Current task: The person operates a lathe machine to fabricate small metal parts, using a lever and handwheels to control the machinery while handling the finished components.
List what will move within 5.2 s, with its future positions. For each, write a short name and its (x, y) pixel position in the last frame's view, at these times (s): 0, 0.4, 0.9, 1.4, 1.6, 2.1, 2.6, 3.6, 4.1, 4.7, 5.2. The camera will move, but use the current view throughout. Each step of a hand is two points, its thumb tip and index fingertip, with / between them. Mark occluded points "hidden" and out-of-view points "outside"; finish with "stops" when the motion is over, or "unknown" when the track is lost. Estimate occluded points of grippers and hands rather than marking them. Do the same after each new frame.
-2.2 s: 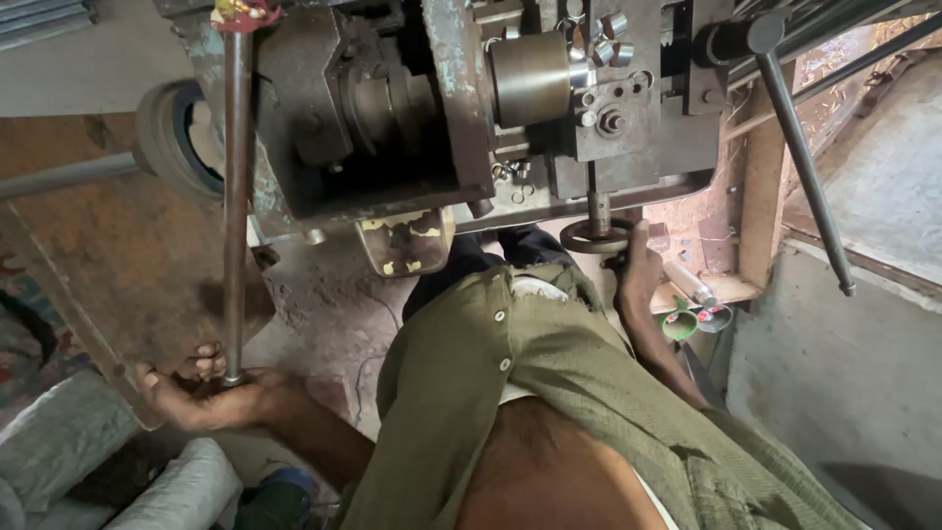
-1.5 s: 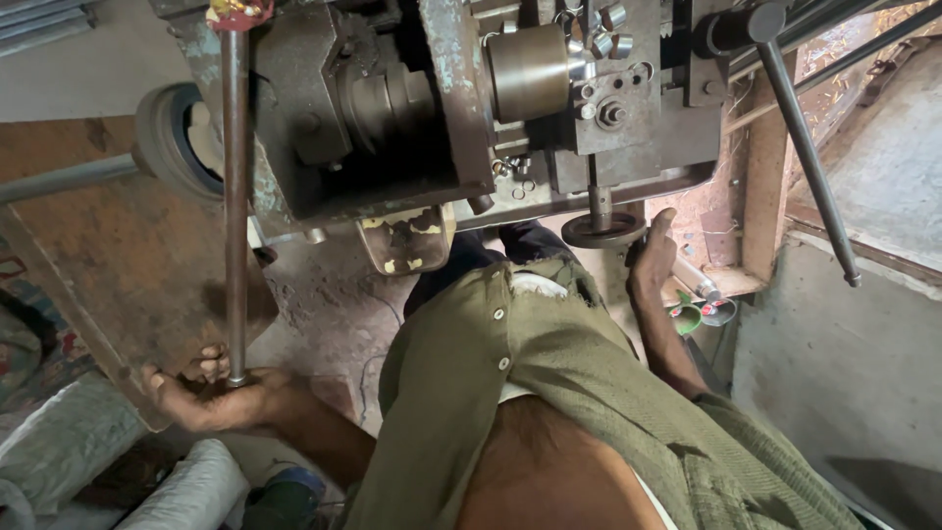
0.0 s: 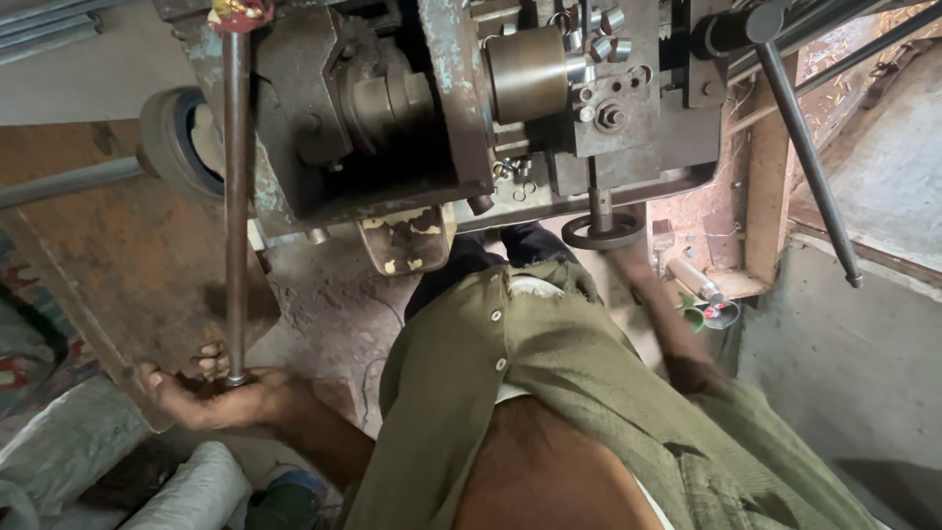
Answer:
left hand: (232, 367)/(163, 381) (237, 377)/(172, 384) (216, 360)/(171, 382) (258, 373)/(167, 379) (230, 366)/(167, 379) (210, 376)/(166, 379) (237, 396)/(165, 377) (224, 391)/(172, 373) (159, 383)/(171, 358) (159, 396)/(149, 367) (228, 398)/(166, 381)
right hand: (607, 237)/(606, 222) (656, 220)/(621, 230) (656, 210)/(627, 236) (615, 241)/(613, 253) (563, 258)/(571, 247) (574, 259)/(558, 243) (571, 255)/(577, 245) (643, 217)/(615, 249) (608, 260)/(602, 271) (570, 254)/(568, 242) (612, 234)/(589, 248)

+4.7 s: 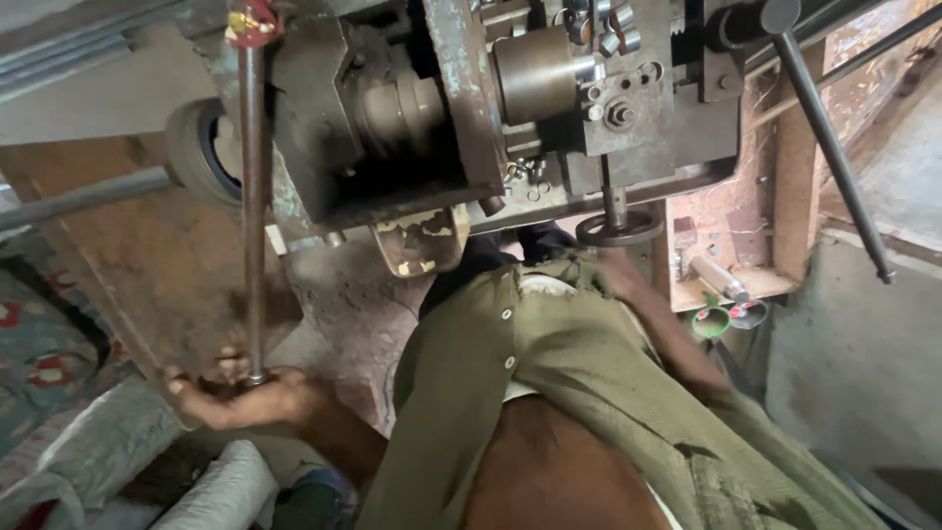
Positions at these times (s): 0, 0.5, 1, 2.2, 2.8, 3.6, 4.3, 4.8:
left hand: (175, 394)/(165, 365) (240, 395)/(180, 380) (232, 364)/(184, 376) (241, 379)/(200, 391) (235, 410)/(175, 372) (184, 384)/(175, 357) (172, 388)/(177, 359) (185, 388)/(196, 355)
right hand: (579, 250)/(578, 238) (622, 230)/(599, 244) (677, 211)/(640, 237) (603, 237)/(607, 221) (582, 249)/(581, 242) (682, 208)/(642, 231) (624, 237)/(620, 234) (605, 236)/(595, 226)

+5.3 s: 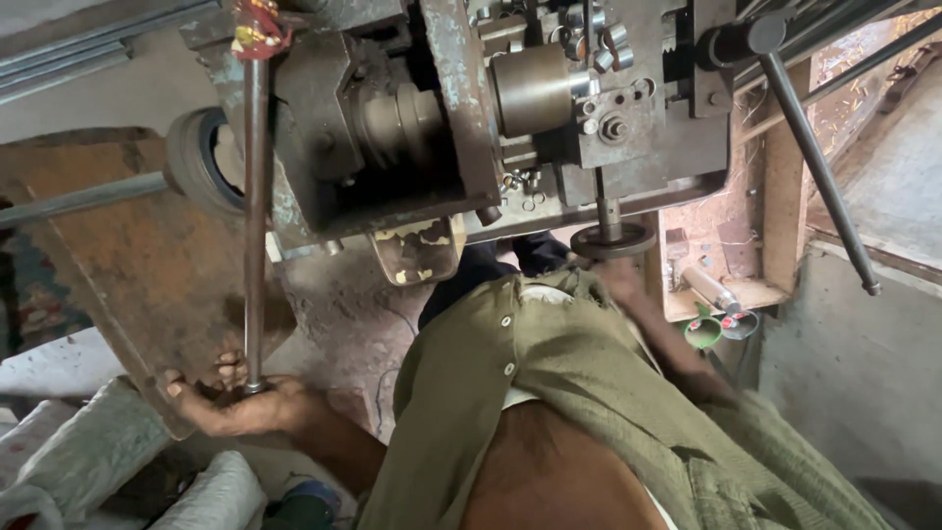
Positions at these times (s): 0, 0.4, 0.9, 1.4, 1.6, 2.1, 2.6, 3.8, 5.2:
left hand: (254, 412)/(183, 384) (255, 378)/(181, 392) (241, 376)/(194, 385) (199, 408)/(176, 375) (241, 370)/(205, 391) (279, 402)/(184, 393) (262, 411)/(186, 390) (221, 390)/(186, 382) (234, 373)/(184, 385)
right hand: (587, 253)/(587, 233) (671, 225)/(630, 238) (631, 242)/(618, 247) (612, 265)/(609, 270) (587, 248)/(592, 232) (625, 258)/(616, 251) (654, 232)/(624, 239) (619, 272)/(615, 273) (672, 227)/(630, 244)

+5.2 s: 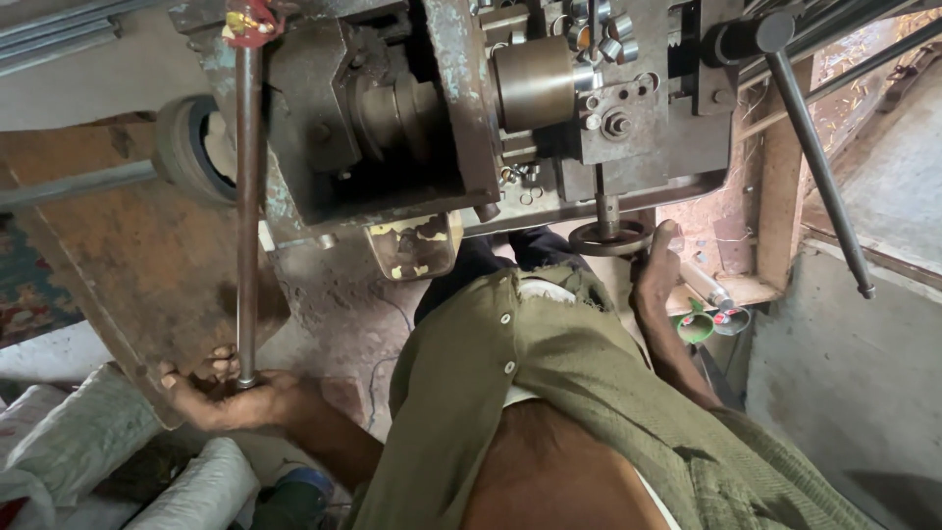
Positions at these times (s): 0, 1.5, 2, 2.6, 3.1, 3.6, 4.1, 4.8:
long metal lathe lever: (247, 209) (249, 206) (248, 205) (254, 208) (252, 205) (270, 208) (248, 209) (254, 208)
left hand: (231, 364)/(180, 376) (224, 363)/(179, 374) (223, 379)/(180, 374) (214, 367)/(178, 372) (219, 370)/(181, 370) (239, 361)/(200, 389) (236, 354)/(178, 384) (216, 369)/(181, 373)
right hand: (672, 226)/(630, 242) (582, 255)/(576, 250) (593, 249)/(583, 245) (687, 226)/(644, 256) (573, 240)/(576, 234) (594, 245)/(598, 239) (622, 249)/(612, 248) (678, 225)/(632, 242)

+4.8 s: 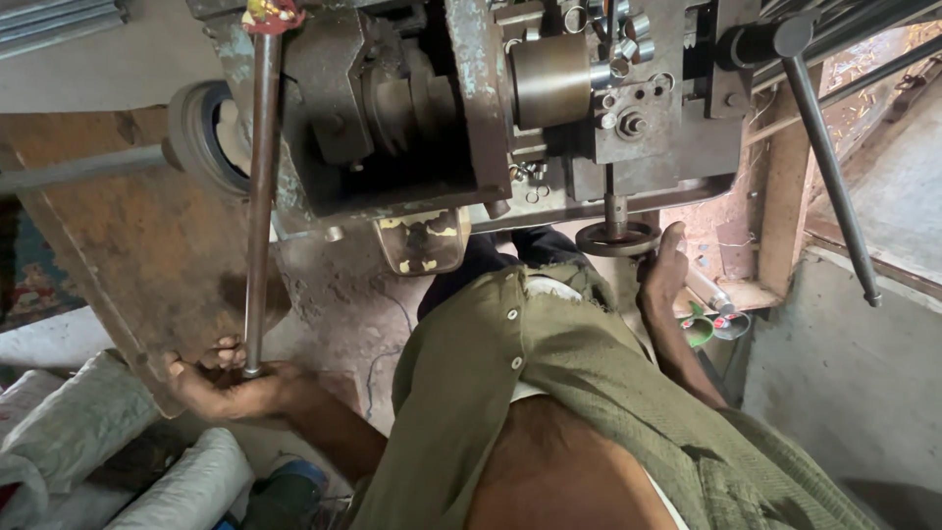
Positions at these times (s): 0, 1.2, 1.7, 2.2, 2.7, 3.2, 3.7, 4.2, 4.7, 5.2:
left hand: (218, 359)/(184, 362) (249, 355)/(214, 378) (228, 390)/(182, 365) (209, 384)/(187, 356) (218, 379)/(187, 357) (192, 374)/(168, 363) (239, 356)/(194, 366) (248, 353)/(176, 372) (235, 349)/(177, 367) (234, 348)/(181, 366)
right hand: (685, 225)/(637, 242) (616, 240)/(605, 231) (615, 235)/(613, 232) (674, 224)/(634, 234) (646, 233)/(623, 245) (625, 263)/(609, 273) (583, 248)/(583, 242) (589, 258)/(584, 258) (681, 227)/(641, 259) (652, 230)/(625, 242)

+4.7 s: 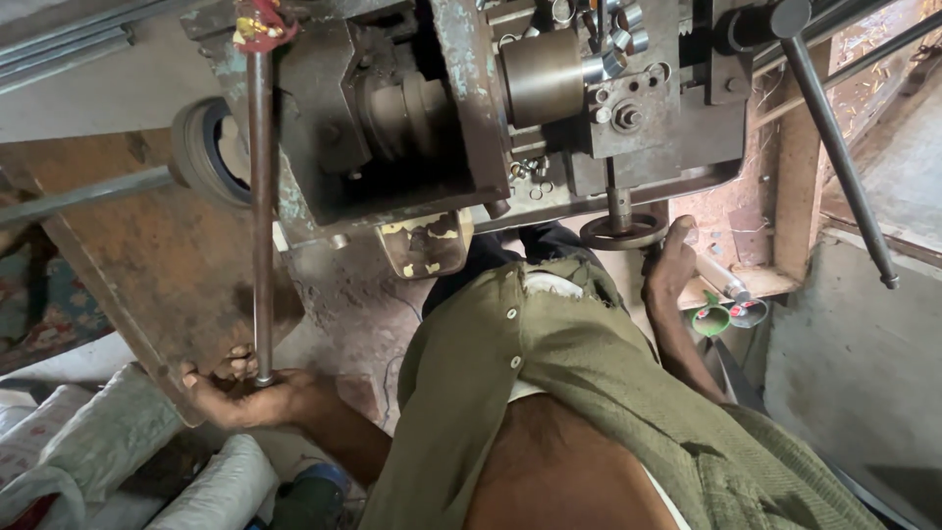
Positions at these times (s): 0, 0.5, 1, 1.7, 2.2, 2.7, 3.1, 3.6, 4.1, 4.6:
left hand: (247, 357)/(192, 376) (245, 357)/(195, 375) (199, 381)/(195, 352) (249, 361)/(202, 375) (260, 368)/(191, 373) (230, 365)/(195, 370) (242, 370)/(209, 374) (237, 364)/(198, 375) (199, 390)/(196, 357) (268, 365)/(204, 374)
right hand: (689, 221)/(650, 254) (659, 226)/(633, 238) (642, 256)/(623, 258) (643, 251)/(628, 253) (668, 226)/(637, 225) (692, 219)/(654, 250) (604, 243)/(607, 238) (595, 263)/(600, 268) (585, 255)/(591, 244) (624, 233)/(608, 249)

